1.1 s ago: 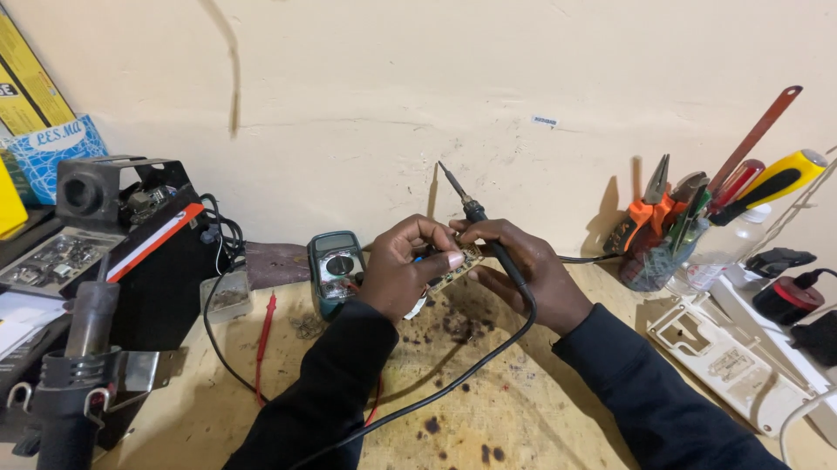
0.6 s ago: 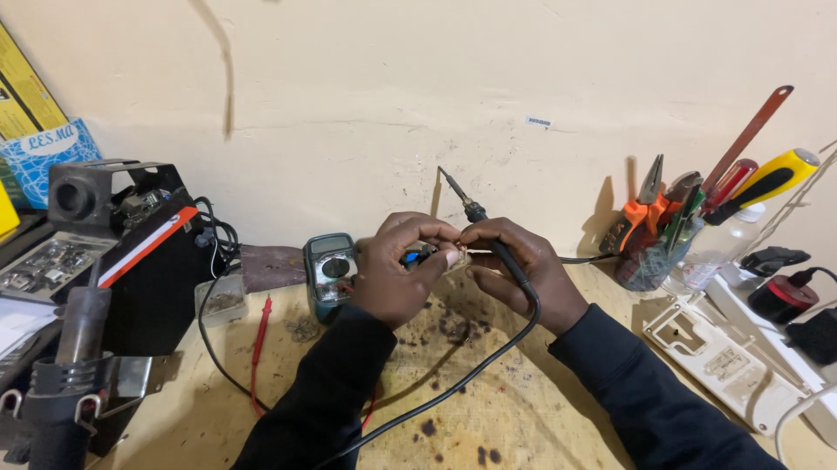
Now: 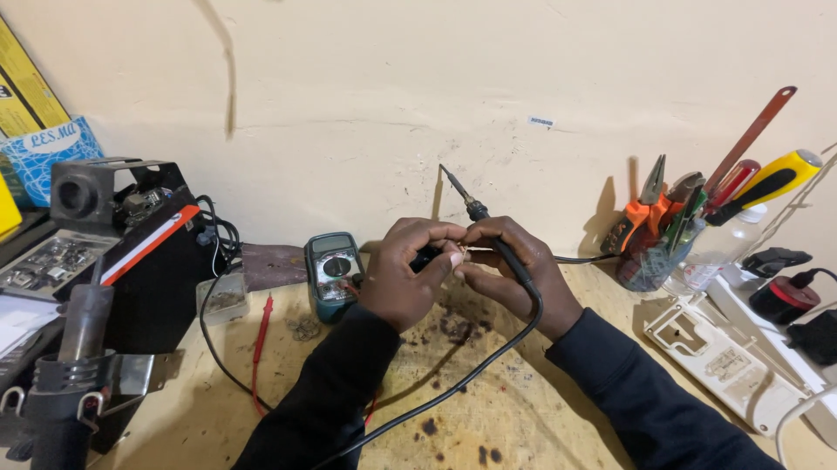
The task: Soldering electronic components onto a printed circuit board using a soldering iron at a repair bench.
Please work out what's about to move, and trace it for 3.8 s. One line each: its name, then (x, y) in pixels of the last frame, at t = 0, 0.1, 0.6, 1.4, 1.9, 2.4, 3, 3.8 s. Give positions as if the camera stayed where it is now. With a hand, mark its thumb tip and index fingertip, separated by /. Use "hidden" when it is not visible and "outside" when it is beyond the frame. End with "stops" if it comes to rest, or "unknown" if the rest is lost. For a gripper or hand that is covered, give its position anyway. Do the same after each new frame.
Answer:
black soldering iron: (485, 221) (486, 220) (498, 212) (504, 209) (502, 208) (499, 208) (495, 212) (486, 215)
small printed circuit board: (442, 256) (443, 255) (457, 243) (458, 241) (462, 242) (460, 243) (455, 248) (432, 252)
left hand: (457, 253)/(462, 233) (456, 252)/(460, 235) (456, 251)/(457, 248) (457, 256)/(453, 258) (460, 261)/(457, 263) (458, 264)/(456, 264) (452, 264)/(452, 264) (449, 266)/(439, 223)
right hand: (460, 271)/(465, 241) (461, 270)/(467, 241) (469, 258)/(481, 230) (472, 257)/(489, 228) (475, 259)/(484, 232) (473, 262)/(480, 233) (470, 265)/(474, 235) (470, 257)/(461, 227)

